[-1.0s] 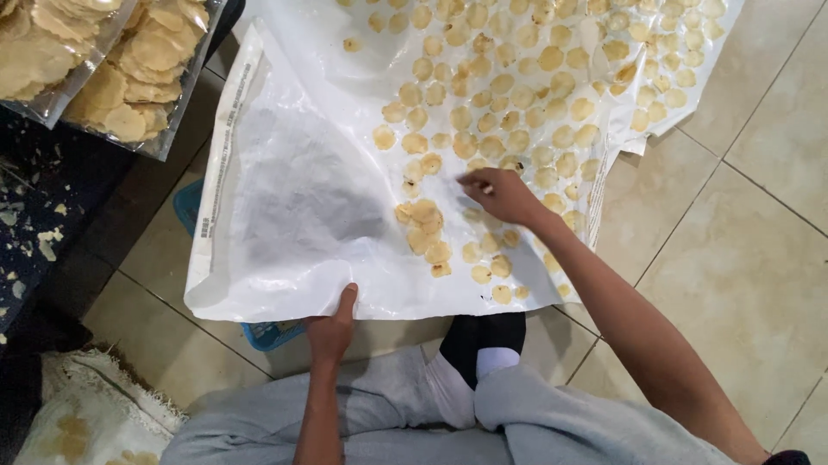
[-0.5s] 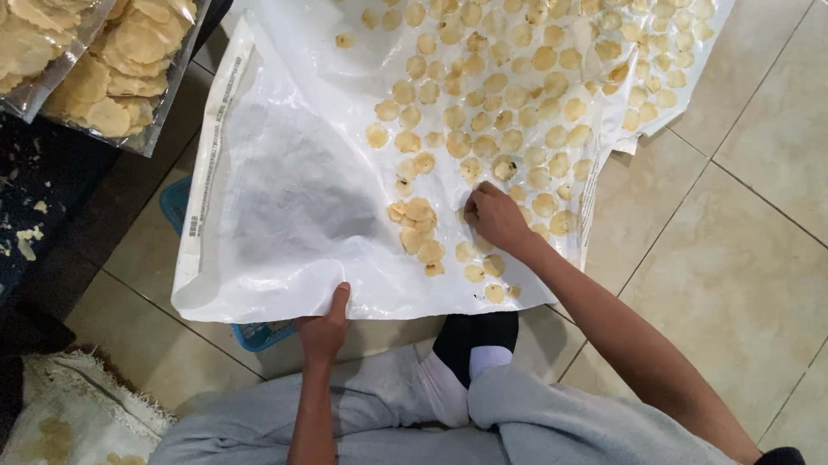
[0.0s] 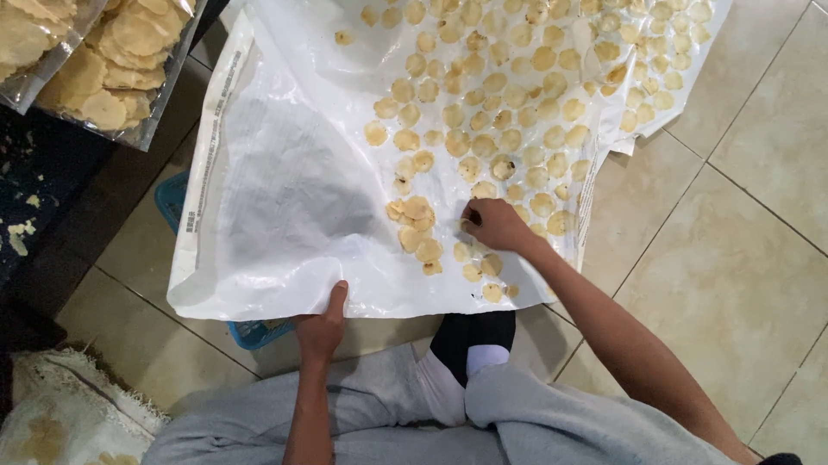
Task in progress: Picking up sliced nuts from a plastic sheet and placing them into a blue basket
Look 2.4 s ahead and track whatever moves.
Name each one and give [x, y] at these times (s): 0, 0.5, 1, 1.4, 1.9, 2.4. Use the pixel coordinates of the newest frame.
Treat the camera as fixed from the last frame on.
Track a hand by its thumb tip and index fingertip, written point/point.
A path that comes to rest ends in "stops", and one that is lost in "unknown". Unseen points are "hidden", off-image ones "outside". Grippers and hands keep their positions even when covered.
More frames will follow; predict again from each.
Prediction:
round pale yellow nut slice: [467, 222] [480, 236] [441, 216] [431, 204] stops
round pale yellow nut slice: [462, 251] [462, 251] [462, 251] [462, 248] [446, 218] [436, 208]
left hand: [353, 285]/[320, 279] [353, 280]/[321, 278] [351, 285]/[328, 278] [356, 284]/[325, 284] [353, 285]/[325, 282] [360, 301]/[344, 296]
right hand: [465, 226]/[467, 217] [488, 247]/[486, 229] [463, 238]/[465, 216] [467, 256]/[467, 238] [458, 240]/[457, 218] [498, 267]/[497, 248]

